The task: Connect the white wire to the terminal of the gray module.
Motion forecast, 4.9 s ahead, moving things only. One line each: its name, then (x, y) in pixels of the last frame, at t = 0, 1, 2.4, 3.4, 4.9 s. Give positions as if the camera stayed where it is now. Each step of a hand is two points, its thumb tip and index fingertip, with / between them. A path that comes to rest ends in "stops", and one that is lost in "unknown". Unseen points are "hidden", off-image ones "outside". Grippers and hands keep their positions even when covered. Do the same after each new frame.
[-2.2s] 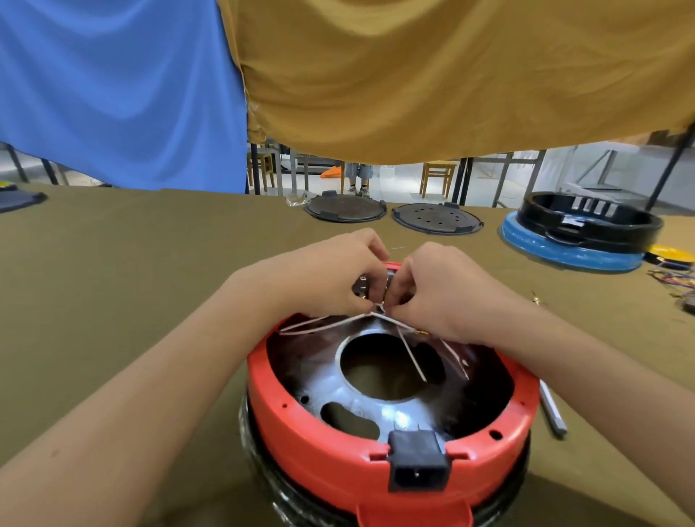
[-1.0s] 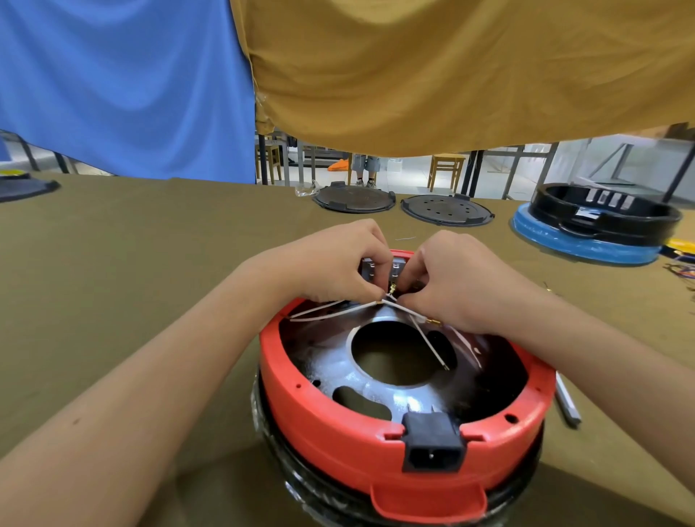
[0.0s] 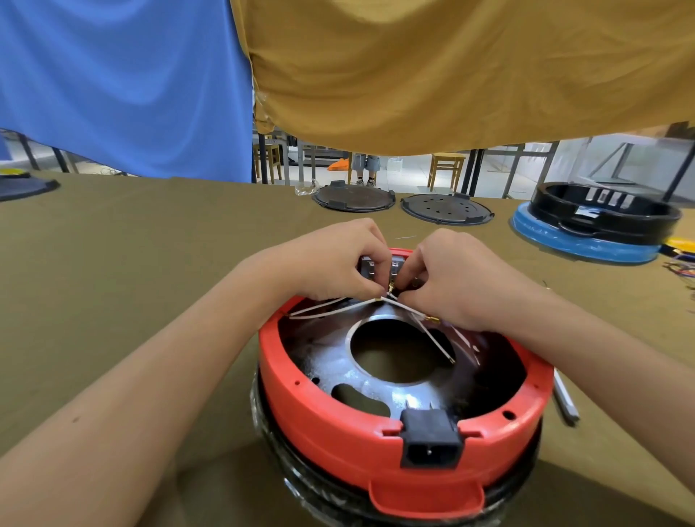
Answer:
long white wire with several brass terminals: (380, 300) (378, 297) (364, 294) (365, 295) (368, 302)
left hand: (382, 290)/(384, 290) (390, 288)/(392, 255) (386, 303)/(392, 302) (386, 305)/(389, 301) (382, 295)/(385, 295)
right hand: (396, 288)/(385, 291) (382, 290)/(396, 288) (384, 305)/(392, 301) (388, 308)/(398, 307) (380, 313)/(411, 320)

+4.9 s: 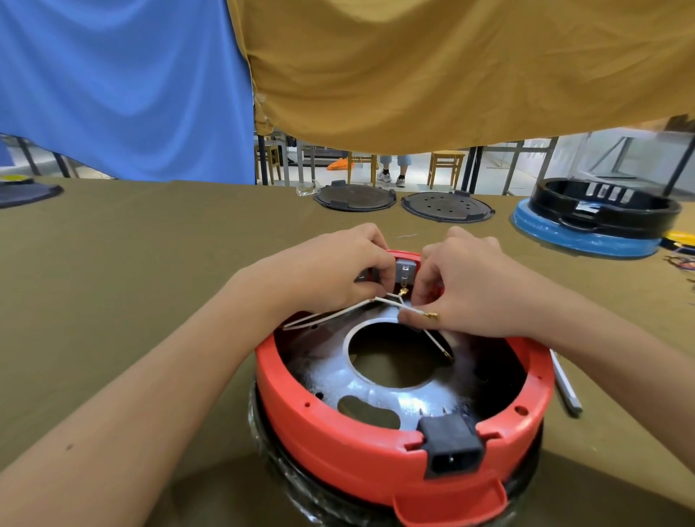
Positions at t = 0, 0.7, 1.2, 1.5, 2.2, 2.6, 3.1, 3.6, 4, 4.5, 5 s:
round red and black appliance housing: (401, 387) (401, 387) (401, 387) (401, 387) (401, 387) (400, 387) (400, 386) (399, 385) (400, 384) (402, 378) (397, 371)
long white wire with several brass terminals: (374, 300) (372, 293) (372, 293) (372, 293) (371, 294) (370, 293) (369, 293) (371, 293) (371, 295) (349, 292) (322, 314)
left hand: (387, 293)/(390, 293) (389, 294)/(392, 295) (392, 297)/(394, 297) (394, 297)/(396, 298) (391, 289)/(400, 255) (395, 288)/(397, 254) (369, 285)/(382, 250) (372, 284)/(380, 250) (370, 283)/(381, 249) (354, 269)/(380, 246) (352, 266)/(371, 242)
right hand: (385, 310)/(416, 317) (391, 306)/(411, 309) (388, 303)/(399, 297) (391, 301)/(400, 298) (386, 292)/(416, 269) (393, 283)/(419, 262) (397, 289)/(413, 263) (391, 283)/(417, 260) (388, 285)/(415, 260) (388, 251)/(390, 272) (418, 379)/(420, 383)

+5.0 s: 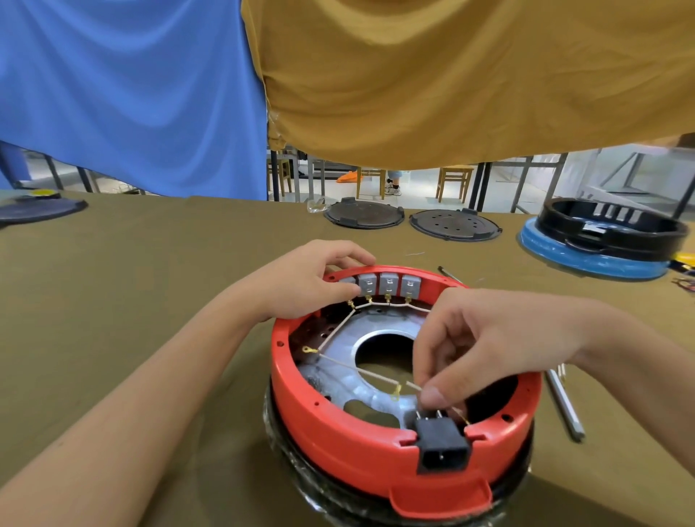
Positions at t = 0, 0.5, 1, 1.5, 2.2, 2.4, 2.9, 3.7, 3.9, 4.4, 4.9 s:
round red and black appliance housing: (403, 392) (405, 401) (401, 377) (411, 381) (410, 370) (415, 374) (425, 376) (425, 376) (426, 376) stops
long white wire with several brass terminals: (331, 337) (326, 333) (340, 306) (360, 305) (379, 325) (367, 313) (383, 310) (378, 306) (377, 305) (375, 310) (349, 317)
left hand: (361, 287)/(379, 265) (362, 295)/(381, 266) (339, 278)/(352, 267) (318, 300)/(335, 289) (325, 295)/(353, 269) (341, 281)/(352, 262) (352, 285)/(378, 262) (353, 290)/(381, 264) (356, 286)/(378, 267) (358, 282)/(369, 271) (357, 284)/(376, 270)
right hand: (422, 402)/(424, 406) (428, 406)/(416, 394) (410, 384)/(395, 362) (391, 361)/(384, 316) (383, 324)/(377, 325) (369, 316)/(362, 318) (351, 322)/(348, 332) (345, 317)/(346, 327) (345, 317)/(346, 329) (350, 325)/(350, 330) (345, 316)/(343, 325)

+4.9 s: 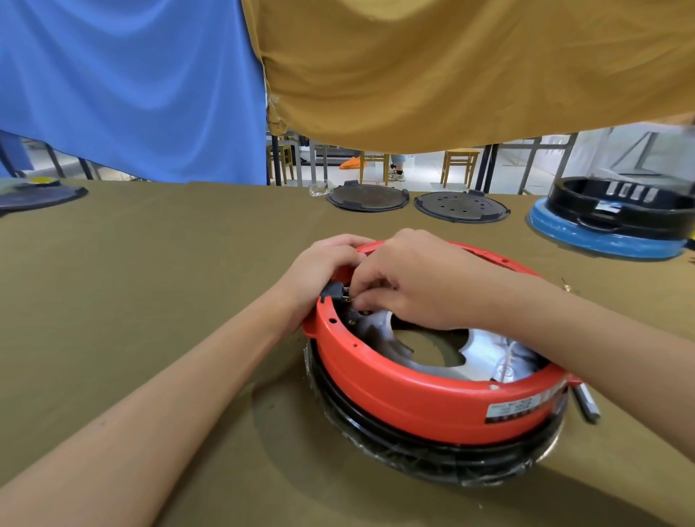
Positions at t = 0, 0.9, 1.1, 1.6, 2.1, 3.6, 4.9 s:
round red and black appliance housing: (438, 355) (427, 351) (415, 348) (384, 342) (412, 342) (446, 357) (435, 366)
long white wire with several brass terminals: (353, 298) (394, 275) (363, 337) stops
short white wire with ring terminal: hidden hidden hidden hidden (560, 286) (445, 303) (478, 261)
left hand: (361, 265)/(381, 251) (357, 267)/(379, 253) (352, 265)/(370, 246) (328, 264)/(349, 236) (341, 272)/(359, 251) (360, 274)/(382, 254) (337, 284)/(376, 242)
right hand: (349, 297)/(347, 306) (389, 255)/(372, 253) (501, 219)/(482, 218) (550, 298)/(558, 296) (559, 278)/(556, 276) (414, 292)/(407, 285) (444, 241)/(442, 248)

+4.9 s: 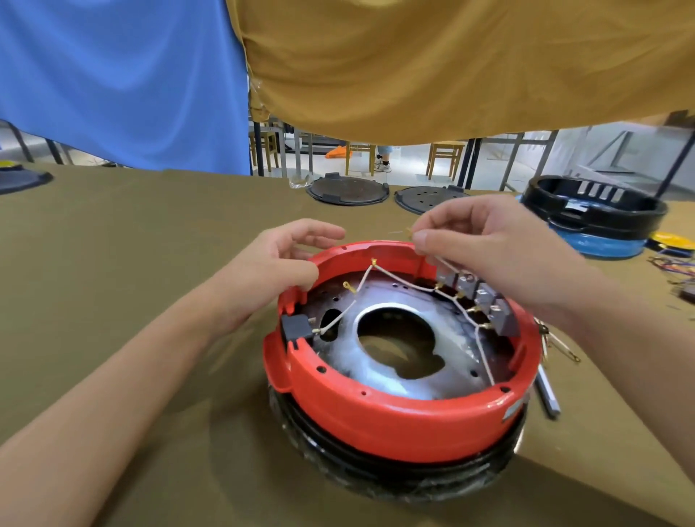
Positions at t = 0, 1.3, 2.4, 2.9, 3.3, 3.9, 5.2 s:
round red and black appliance housing: (401, 363) (379, 382) (369, 387) (364, 389) (362, 389) (373, 386) (382, 352)
short white wire with ring terminal: (443, 262) (387, 284) (380, 303) (385, 299) (388, 297) (392, 296) (331, 338)
left hand: (307, 282)/(348, 241) (414, 277)/(394, 280) (389, 297)/(390, 310) (395, 293)/(396, 301) (396, 290)/(397, 297) (392, 263)/(395, 264) (310, 269)/(334, 246)
right hand: (411, 242)/(409, 248) (400, 257)/(403, 259) (417, 262)/(401, 248) (417, 264)/(400, 248) (417, 264)/(400, 249) (386, 280)/(384, 263) (326, 339)/(320, 345)

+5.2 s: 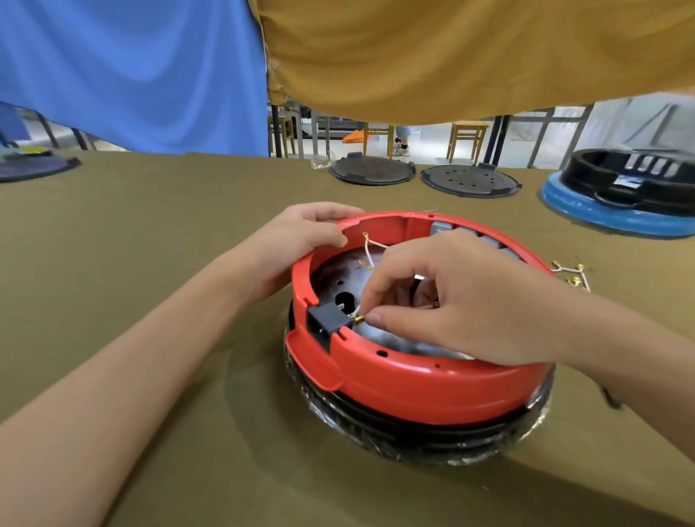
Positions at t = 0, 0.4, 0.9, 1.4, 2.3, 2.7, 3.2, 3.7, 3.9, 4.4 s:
round red and black appliance housing: (419, 334) (421, 335) (421, 332) (423, 333) (416, 328) (416, 329) (417, 330) (421, 329) (423, 332) (435, 336)
short white wire with ring terminal: (367, 317) (362, 316) (364, 313) (389, 310) (420, 317) stops
short white wire with brass terminal: hidden hidden hidden hidden (592, 314) (589, 304) (585, 292) (573, 208) (580, 194) (529, 202)
left hand: (341, 247)/(366, 223) (341, 248)/(369, 224) (340, 245)/(359, 219) (340, 246)/(361, 220) (339, 254)/(368, 210) (340, 253)/(372, 215) (341, 254)/(375, 217) (343, 253)/(370, 221) (344, 252)/(369, 221) (350, 259)/(371, 232)
right hand: (366, 317)/(360, 323) (361, 316)/(357, 323) (361, 316)/(353, 309) (366, 315)/(360, 322) (562, 285)/(576, 281) (560, 260)/(560, 253) (559, 283)/(568, 271) (569, 216)/(563, 206) (575, 202)/(573, 196) (531, 209)/(523, 199)

